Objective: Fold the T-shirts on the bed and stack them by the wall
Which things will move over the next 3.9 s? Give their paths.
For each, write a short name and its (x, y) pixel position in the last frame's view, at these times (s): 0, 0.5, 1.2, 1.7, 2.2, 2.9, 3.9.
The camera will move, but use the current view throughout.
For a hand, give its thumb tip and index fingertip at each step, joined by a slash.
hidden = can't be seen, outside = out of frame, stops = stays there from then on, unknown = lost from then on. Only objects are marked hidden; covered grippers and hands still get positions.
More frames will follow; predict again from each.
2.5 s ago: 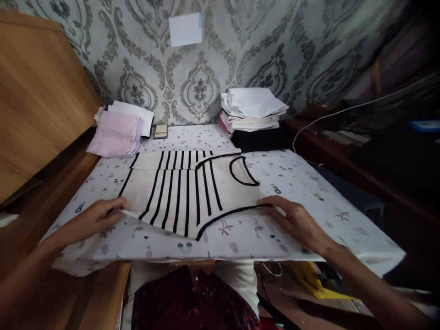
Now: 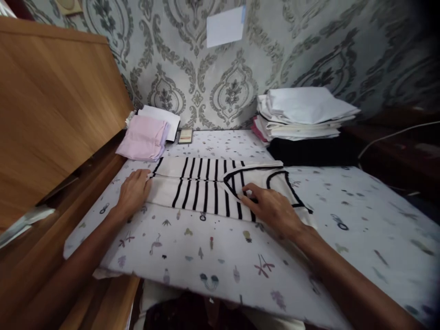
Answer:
left hand: (151, 180)/(152, 174) (166, 194)/(169, 182) (166, 193)/(168, 182) (166, 193)/(168, 182) (165, 194)/(168, 182) (158, 187)/(154, 173) (214, 162)/(214, 158)
right hand: (240, 194)/(243, 193) (295, 202)/(291, 196) (318, 219)/(314, 209) (316, 223)/(311, 211) (260, 220)/(257, 196) (259, 221)/(257, 196) (298, 205)/(291, 200)

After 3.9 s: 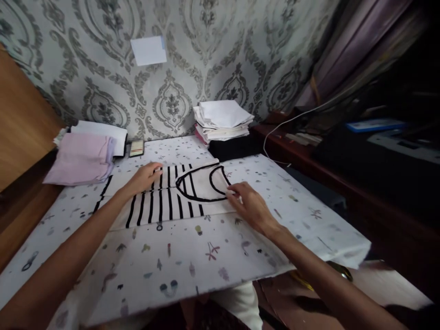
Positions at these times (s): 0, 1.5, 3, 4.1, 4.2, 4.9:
white sleeveless top with black stripes: (170, 193) (156, 191) (161, 190) (157, 193) (157, 193) (158, 197)
left hand: (162, 171)/(164, 167) (159, 166)/(158, 159) (155, 169)/(157, 167) (148, 206)/(149, 200) (152, 200)/(153, 190) (169, 179)/(160, 167)
right hand: (225, 193)/(223, 190) (164, 203)/(156, 201) (152, 212)/(148, 214) (174, 199)/(174, 198) (174, 197)/(174, 198) (179, 192)/(176, 191)

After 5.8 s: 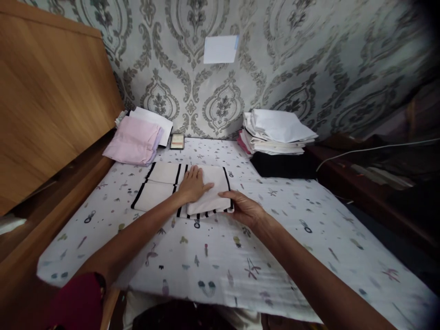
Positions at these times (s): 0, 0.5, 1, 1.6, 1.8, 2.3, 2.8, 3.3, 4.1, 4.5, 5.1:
white sleeveless top with black stripes: (191, 194) (181, 183) (163, 179) (159, 185) (161, 183) (160, 184) (165, 192) (164, 192) (165, 187) (162, 184) (186, 193)
left hand: (213, 182)/(200, 169) (181, 150)/(196, 165) (163, 166)/(159, 166) (155, 168)/(153, 166) (152, 172)/(153, 164) (150, 170)/(152, 163) (167, 171)/(166, 162) (168, 170)/(166, 161) (152, 177)/(149, 168) (161, 222)/(169, 212) (156, 210)/(171, 211)
right hand: (215, 194)/(214, 187) (173, 181)/(175, 167) (143, 188)/(147, 177) (166, 185)/(165, 180) (164, 204)/(164, 198) (166, 213)/(165, 223) (167, 174)/(169, 166) (169, 173)/(179, 162) (180, 186)/(184, 180) (175, 165)/(182, 160) (201, 177)/(207, 175)

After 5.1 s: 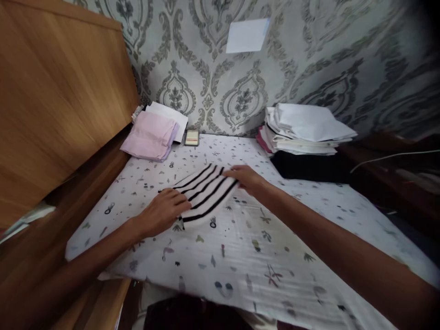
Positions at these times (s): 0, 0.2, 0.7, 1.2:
white sleeveless top with black stripes: (203, 192) (213, 215) (213, 217) (222, 224)
left hand: (173, 207)/(188, 209) (175, 222)/(193, 227) (178, 200)/(168, 195) (199, 213)/(188, 211)
right hand: (219, 175)/(226, 174) (239, 206)/(249, 205) (227, 187)/(231, 187) (253, 201)/(247, 194)

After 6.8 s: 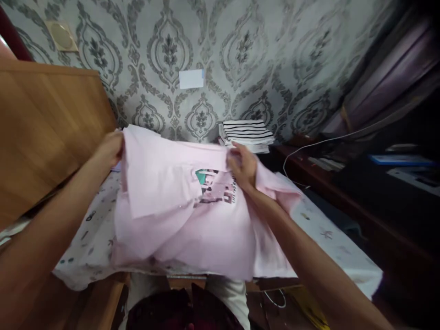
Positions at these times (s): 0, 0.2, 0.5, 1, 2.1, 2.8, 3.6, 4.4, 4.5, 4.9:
pink printed T-shirt: (199, 206) (204, 213) (205, 215) (208, 213) (211, 197) (212, 194) (211, 193) (211, 196) (211, 193) (211, 199)
right hand: (231, 158)/(230, 151) (222, 177)/(219, 171) (250, 202)/(255, 193) (262, 195)/(260, 197) (264, 162)/(263, 160) (244, 191)/(240, 187) (261, 245)/(249, 236) unknown

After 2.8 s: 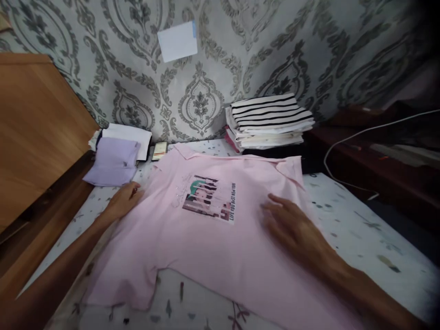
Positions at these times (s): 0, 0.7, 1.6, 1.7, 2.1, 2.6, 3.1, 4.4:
left hand: (144, 191)/(142, 188) (123, 219)/(121, 211) (107, 244)/(113, 239) (132, 219)/(140, 213) (151, 169)/(154, 165) (154, 169)/(158, 162) (168, 185)/(167, 172) (189, 136)/(189, 140)
right hand: (269, 220)/(260, 208) outside/(283, 313) unknown

